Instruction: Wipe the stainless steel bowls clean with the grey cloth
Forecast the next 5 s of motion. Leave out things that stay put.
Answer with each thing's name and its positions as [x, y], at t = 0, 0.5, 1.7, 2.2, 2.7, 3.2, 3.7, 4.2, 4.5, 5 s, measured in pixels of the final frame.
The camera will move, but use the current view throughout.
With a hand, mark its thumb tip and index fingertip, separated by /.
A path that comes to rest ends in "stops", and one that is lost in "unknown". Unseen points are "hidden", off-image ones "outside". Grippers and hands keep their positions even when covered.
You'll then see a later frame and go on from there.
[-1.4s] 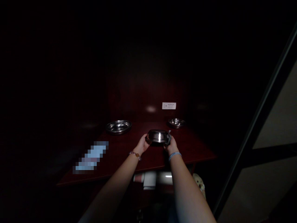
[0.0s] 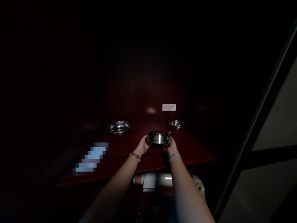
deep stainless steel bowl: [158, 139] [158, 138] [158, 138] [158, 139] [158, 136] [158, 134] [157, 131] [159, 131] [159, 133] [160, 134]
grey cloth: [169, 141] [169, 140] [169, 140] [169, 140] [169, 140] [168, 137] [169, 135] [170, 134] stops
left hand: [148, 136]/[149, 136] [148, 136]/[149, 136] [149, 136]/[149, 136] [148, 136]/[149, 136] [141, 130]/[151, 130] [147, 129]/[156, 129] [142, 127]/[155, 127] [151, 132]/[156, 130] [150, 132]/[154, 131] [149, 132]/[154, 132]
right hand: [168, 137]/[167, 137] [169, 137]/[167, 137] [168, 137]/[167, 137] [168, 136]/[167, 137] [168, 135]/[167, 135] [169, 133]/[167, 132] [170, 131]/[167, 129] unknown

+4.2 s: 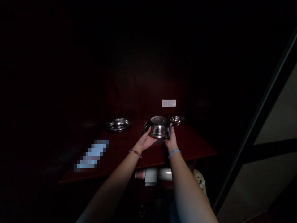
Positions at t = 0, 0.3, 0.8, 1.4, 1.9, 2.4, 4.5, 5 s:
deep stainless steel bowl: [159, 127] [160, 128] [160, 130] [158, 130] [154, 131] [154, 130] [155, 134] [157, 134]
left hand: [151, 128]/[156, 126] [150, 128]/[154, 127] [149, 128]/[154, 129] [147, 126]/[153, 125] [142, 130]/[147, 128] [144, 133]/[149, 133] unknown

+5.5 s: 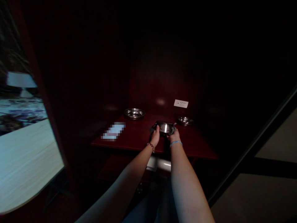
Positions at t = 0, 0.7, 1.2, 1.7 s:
left hand: [159, 126]/[162, 129] [169, 132]/[170, 132] unknown

